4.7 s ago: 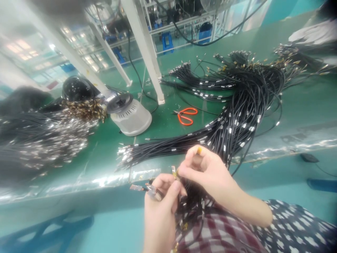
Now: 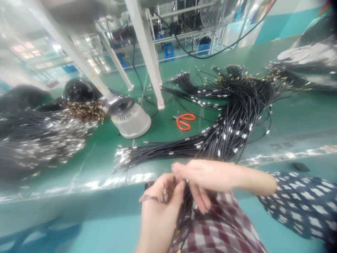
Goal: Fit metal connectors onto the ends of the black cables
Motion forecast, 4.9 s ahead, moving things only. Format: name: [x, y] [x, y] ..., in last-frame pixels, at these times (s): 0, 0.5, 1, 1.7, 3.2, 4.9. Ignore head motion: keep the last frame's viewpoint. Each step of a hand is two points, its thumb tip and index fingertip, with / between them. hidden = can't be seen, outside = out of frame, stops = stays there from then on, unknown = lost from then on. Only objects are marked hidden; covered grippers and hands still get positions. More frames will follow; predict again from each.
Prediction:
bunch of black cables with metal connectors: [183, 204] [177, 199] [179, 200] [179, 201] [179, 201] [173, 194]
small piece of yellow tape: [180, 180] [174, 179] [172, 171] [170, 176] [170, 178] hidden
left hand: [182, 180]/[182, 187] [171, 174]/[169, 182] [172, 179]/[163, 166] [175, 183]/[168, 167] [169, 178]/[167, 174] [168, 180]/[172, 187]
right hand: [171, 167]/[198, 212] [173, 175]/[177, 160] [174, 171]/[182, 159] [168, 175]/[179, 162] [173, 177]/[180, 169] [161, 181]/[166, 165]

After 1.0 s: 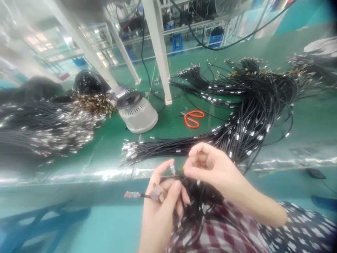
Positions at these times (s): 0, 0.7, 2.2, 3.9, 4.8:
bunch of black cables with metal connectors: [187, 200] [188, 202] [187, 202] [182, 194] [175, 196]
small piece of yellow tape: [181, 171] [179, 175] [179, 178] hidden [118, 246]
left hand: [180, 179]/[171, 164] [184, 183]/[176, 165] [177, 178]/[175, 173] [177, 180]/[180, 187] [166, 173]/[169, 170]
right hand: [183, 171]/[191, 158] [177, 175]/[188, 162] [182, 177]/[189, 169] [170, 181]/[175, 163] [230, 128]/[225, 131]

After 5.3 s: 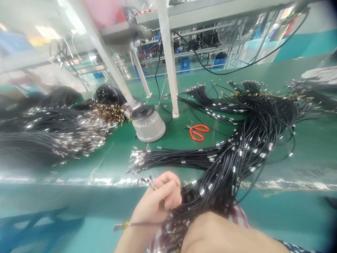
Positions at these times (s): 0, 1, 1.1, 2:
bunch of black cables with metal connectors: [184, 204] [175, 203] stops
left hand: [176, 178]/[179, 186] [172, 174]/[176, 172] [170, 176]/[173, 169] [176, 181]/[173, 173]
right hand: outside [179, 207]/[183, 204] [178, 202]/[182, 205] [184, 192]/[183, 192]

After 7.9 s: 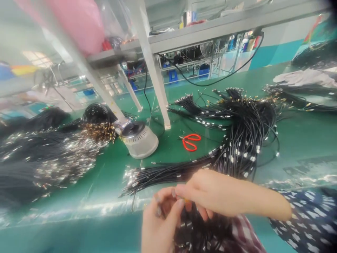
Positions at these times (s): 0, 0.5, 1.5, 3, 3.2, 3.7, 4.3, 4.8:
bunch of black cables with metal connectors: [183, 221] [186, 227] [192, 230] [192, 233] [192, 234] [190, 233] stops
small piece of yellow tape: [161, 177] [181, 202] [183, 203] [183, 205] [183, 205] [181, 204] [179, 201] [176, 202]
small piece of yellow tape: [186, 201] [193, 172] [193, 170] [194, 170] [193, 170] [189, 172] [196, 173] [195, 174]
left hand: [184, 196]/[182, 194] [177, 200]/[177, 206] [183, 210]/[179, 190] [184, 211]/[181, 191] [185, 212]/[181, 191] [181, 206]/[181, 194] [175, 204]/[173, 192] [181, 205]/[173, 198]
right hand: [177, 187]/[204, 219] [181, 190]/[181, 185] [183, 203]/[186, 186] [186, 202]/[187, 188] [186, 202]/[186, 188] [184, 204]/[183, 188] [182, 198]/[186, 183] [179, 200]/[185, 186]

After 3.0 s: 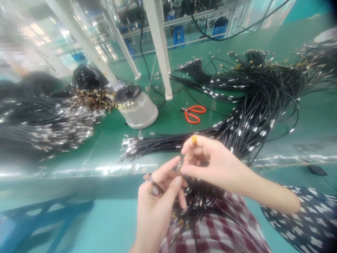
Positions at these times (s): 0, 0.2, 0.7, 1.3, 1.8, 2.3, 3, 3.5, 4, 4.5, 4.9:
bunch of black cables with metal connectors: [187, 197] [187, 197] [185, 196] [183, 193] [183, 195] [183, 201] [183, 200] [182, 196] [175, 191] [173, 202] [178, 189]
small piece of yellow tape: [180, 172] [180, 172] [177, 171] [175, 168] [172, 170] [173, 171] [175, 174] [175, 171] hidden hidden hidden
small piece of yellow tape: [195, 140] [194, 140] [189, 142] [197, 143] [196, 144] [196, 145] [199, 145] [186, 144] [197, 186] [168, 140] [193, 136]
left hand: [181, 177]/[178, 159] [181, 179]/[178, 160] [178, 173]/[178, 163] [171, 171]/[170, 160] [177, 172]/[170, 166] [178, 173]/[176, 181] [180, 177]/[177, 181] [179, 173]/[178, 179] [167, 162]/[171, 169] [193, 187]/[183, 191] [177, 169]/[179, 171]
right hand: [183, 170]/[185, 157] [183, 170]/[185, 157] [180, 172]/[181, 157] [179, 166]/[185, 152] [176, 168]/[183, 155] [175, 168]/[185, 157] [178, 170]/[194, 161] [175, 162]/[183, 156] [208, 235]/[203, 204] [153, 171]/[163, 160] [182, 165]/[190, 150]

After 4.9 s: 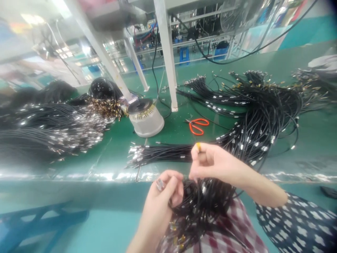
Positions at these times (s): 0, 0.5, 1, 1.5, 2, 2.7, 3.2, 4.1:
bunch of black cables with metal connectors: [184, 197] [191, 205] [195, 210] [192, 204] [192, 205] [194, 206] [195, 207] [192, 205]
small piece of yellow tape: [199, 147] [201, 179] [199, 178] [196, 178] [193, 177] [186, 178] stops
left hand: [183, 178]/[184, 180] [192, 184]/[190, 180] [196, 186]/[195, 197] [190, 183]/[186, 190] [183, 179]/[173, 164] [189, 185]/[183, 165] [191, 185]/[185, 166] [188, 181]/[183, 186]
right hand: [188, 173]/[196, 160] [198, 164]/[203, 206] [188, 184]/[229, 225] [192, 171]/[189, 171] [194, 179]/[200, 167] [187, 178]/[195, 167] stops

